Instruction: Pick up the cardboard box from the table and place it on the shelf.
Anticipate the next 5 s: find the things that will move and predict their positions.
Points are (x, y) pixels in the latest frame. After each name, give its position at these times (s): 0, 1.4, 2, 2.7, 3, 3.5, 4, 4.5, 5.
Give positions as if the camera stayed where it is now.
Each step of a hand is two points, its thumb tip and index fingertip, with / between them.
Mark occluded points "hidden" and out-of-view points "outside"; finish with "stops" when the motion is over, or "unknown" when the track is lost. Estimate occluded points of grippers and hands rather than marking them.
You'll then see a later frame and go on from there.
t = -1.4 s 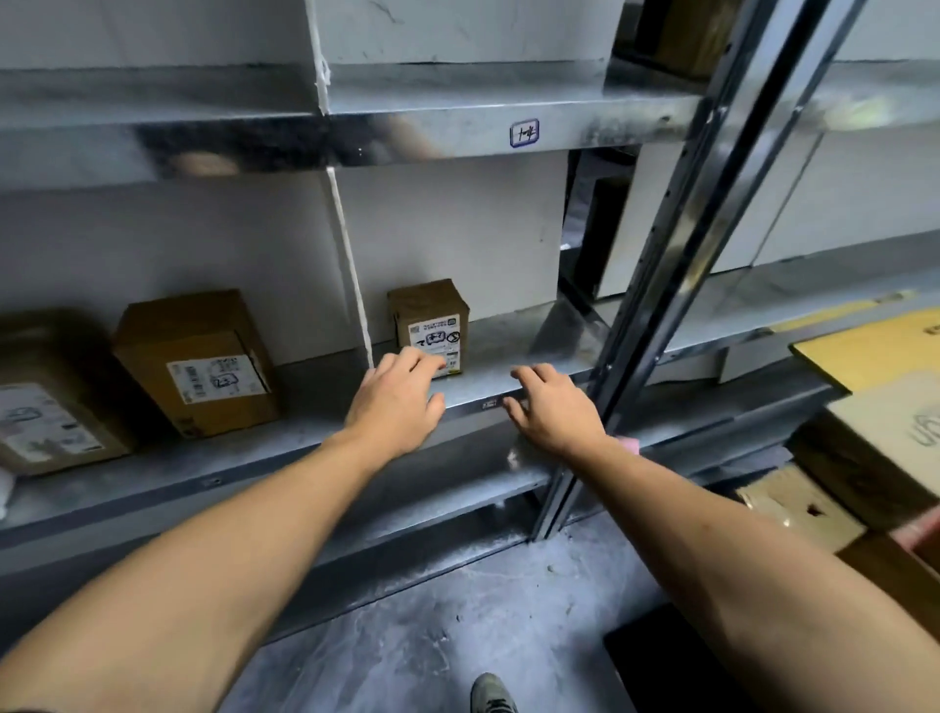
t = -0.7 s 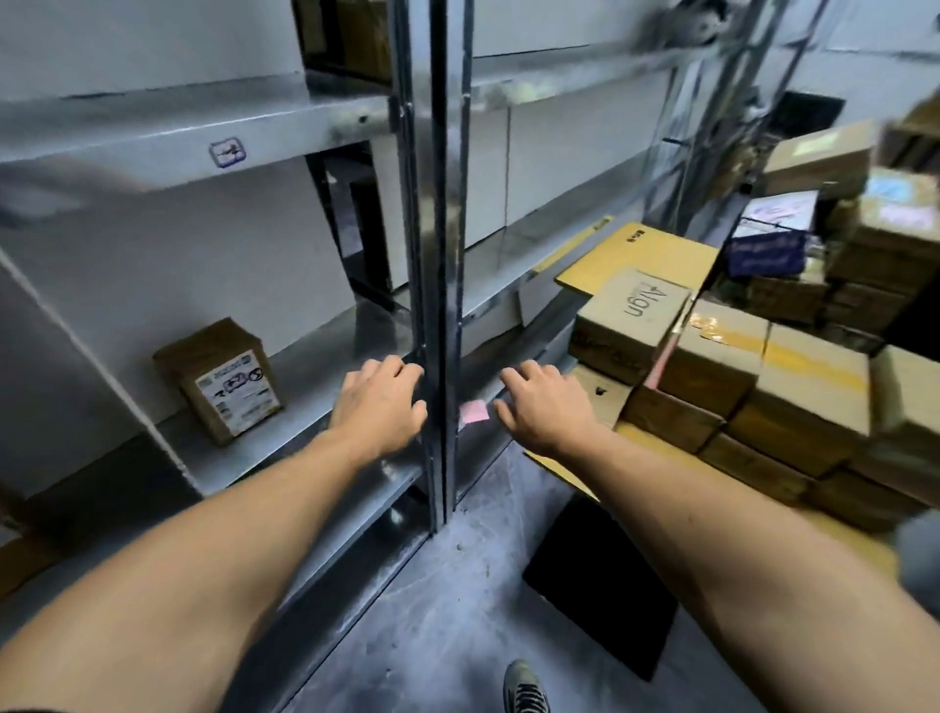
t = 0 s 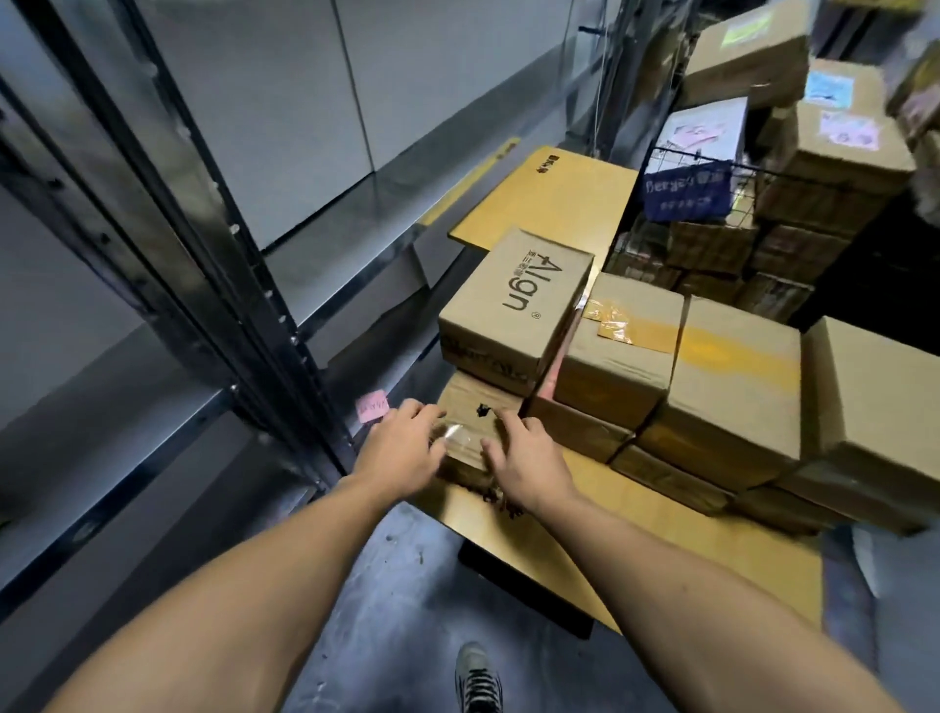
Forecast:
small worn cardboard box labeled 2-4: (473, 429) (340, 400) (309, 393) (113, 459) (19, 496) outside (10, 375) (5, 383) (4, 391)
left hand: (444, 436)/(443, 407) (296, 459)/(277, 425) (285, 461)/(261, 420) (110, 520)/(44, 475) (8, 576)/outside outside outside outside outside
right hand: (485, 435)/(495, 410) (403, 441)/(382, 393) (356, 412)/(354, 382) (187, 445)/(189, 405) (97, 511)/(58, 442) (21, 428)/(27, 349) (62, 382)/(55, 325) (79, 396)/(45, 345) (78, 409)/(59, 360)

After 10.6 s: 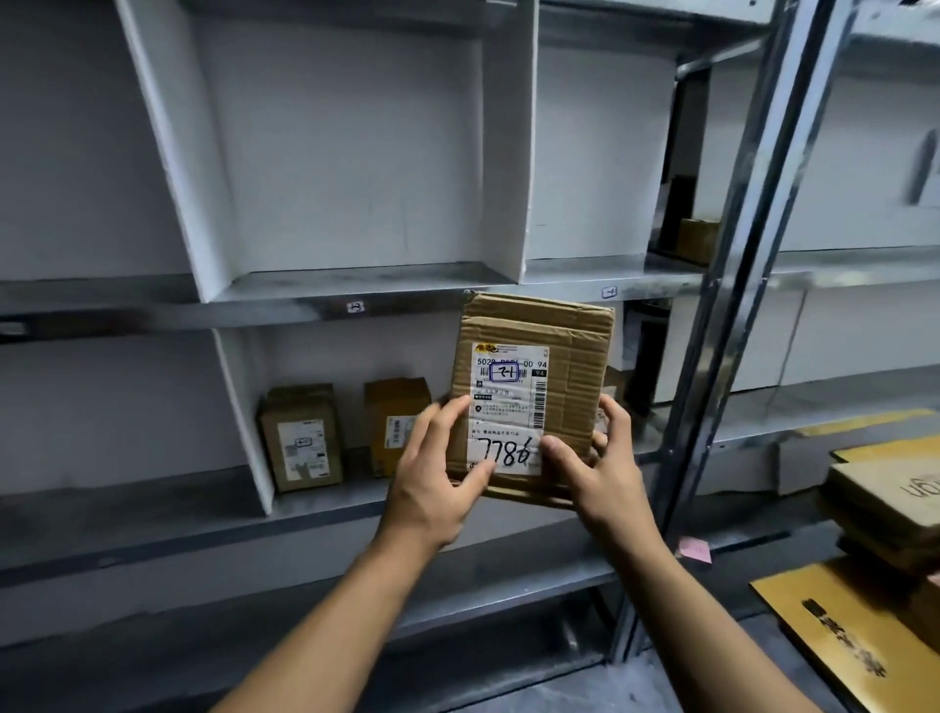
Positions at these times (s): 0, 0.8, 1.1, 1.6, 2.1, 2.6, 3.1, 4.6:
large cardboard box marked 7786: (530, 398) (252, 311) (69, 277) outside outside outside outside hidden
left hand: (490, 462)/(470, 395) (170, 417)/(131, 375) outside outside outside outside outside (858, 612)/(883, 568)
right hand: (542, 438)/(587, 390) (290, 349)/(322, 288) (130, 320)/(167, 259) outside outside outside outside outside

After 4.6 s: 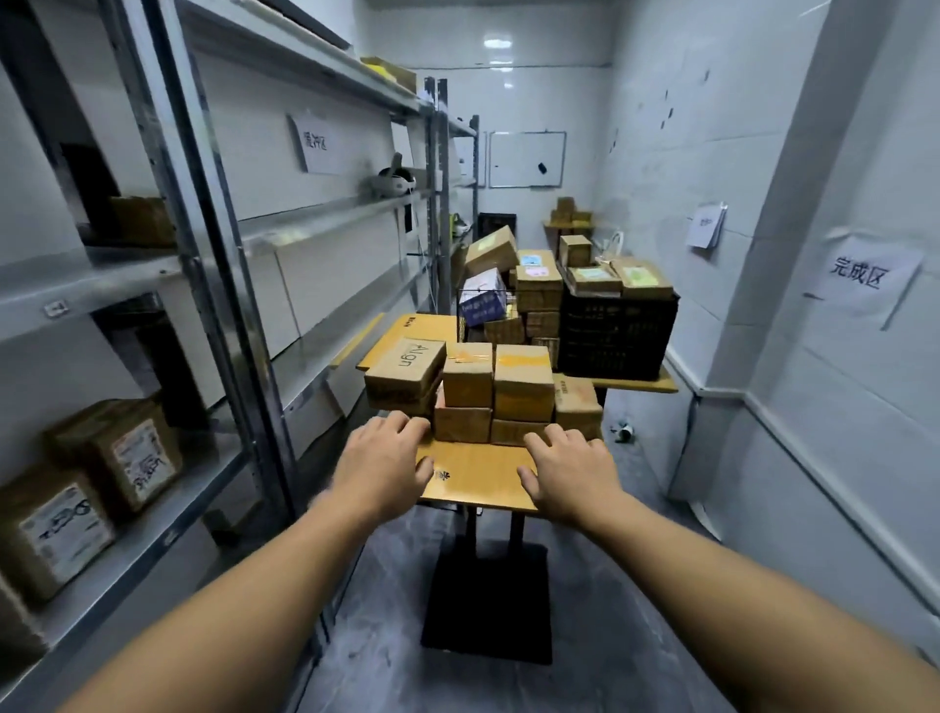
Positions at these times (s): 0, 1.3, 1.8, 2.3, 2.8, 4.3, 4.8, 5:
cardboard box with yellow tape band and scribbled label: (523, 381) (523, 381) (528, 376) (534, 334) (512, 323) (369, 547) hidden hidden
left hand: (438, 452)/(432, 416) (516, 370)/(510, 359) (523, 368)/(511, 361) (532, 341)/(522, 328) (512, 344)/(490, 318) (331, 678)/(310, 645) unknown
right hand: (516, 467)/(526, 441) (534, 368)/(538, 360) (544, 376)/(550, 366) (556, 341)/(560, 326) (536, 329)/(540, 312) (443, 536)/(418, 513) outside unknown

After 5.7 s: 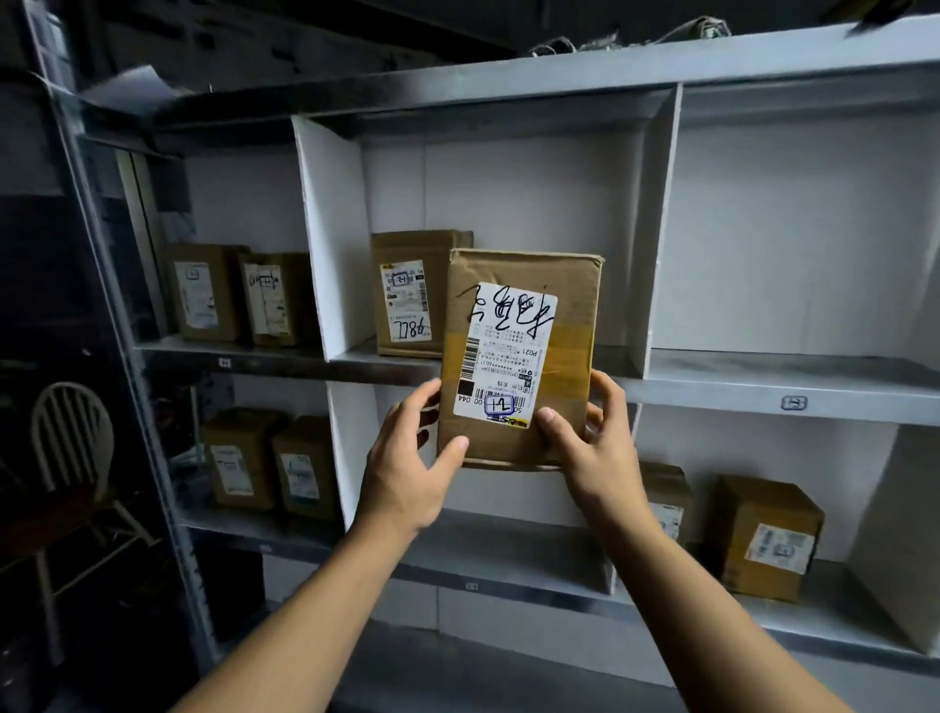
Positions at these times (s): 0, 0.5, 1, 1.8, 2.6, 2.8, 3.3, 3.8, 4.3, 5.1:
cardboard box with yellow tape band and scribbled label: (520, 359) (551, 264) (549, 295) stops
left hand: (460, 439)/(438, 382) (475, 367)/(466, 346) (484, 358)/(477, 337) (459, 377)/(457, 356) (780, 557)/(776, 519) outside unknown
right hand: (541, 410)/(582, 369) (570, 302)/(601, 272) (562, 326)/(597, 297) (550, 356)/(578, 332) (916, 645)/outside outside unknown

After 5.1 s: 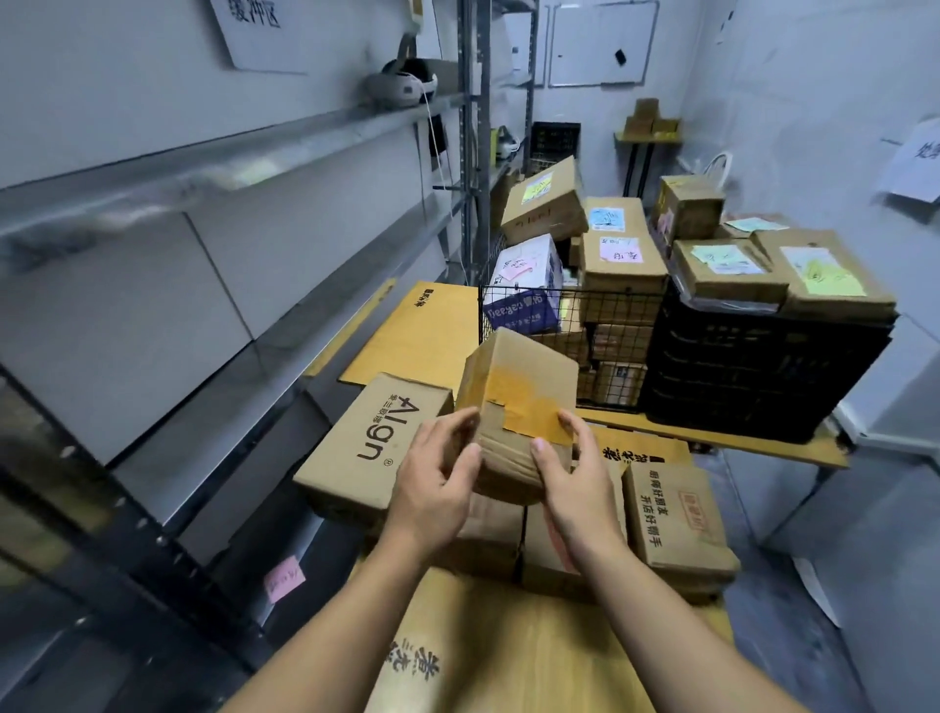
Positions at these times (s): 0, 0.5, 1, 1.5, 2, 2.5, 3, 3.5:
small yellow-taped cardboard box labeled 2-2: (515, 412) (542, 372) (572, 375) (505, 412) (159, 617) hidden hidden hidden
left hand: (474, 447)/(478, 411) (538, 428)/(504, 379) (565, 460)/(533, 403) (521, 536)/(471, 483) outside unknown
right hand: (537, 437)/(554, 408) (602, 413)/(597, 382) (631, 408)/(643, 368) (614, 434)/(623, 389) (269, 710)/(285, 579) unknown

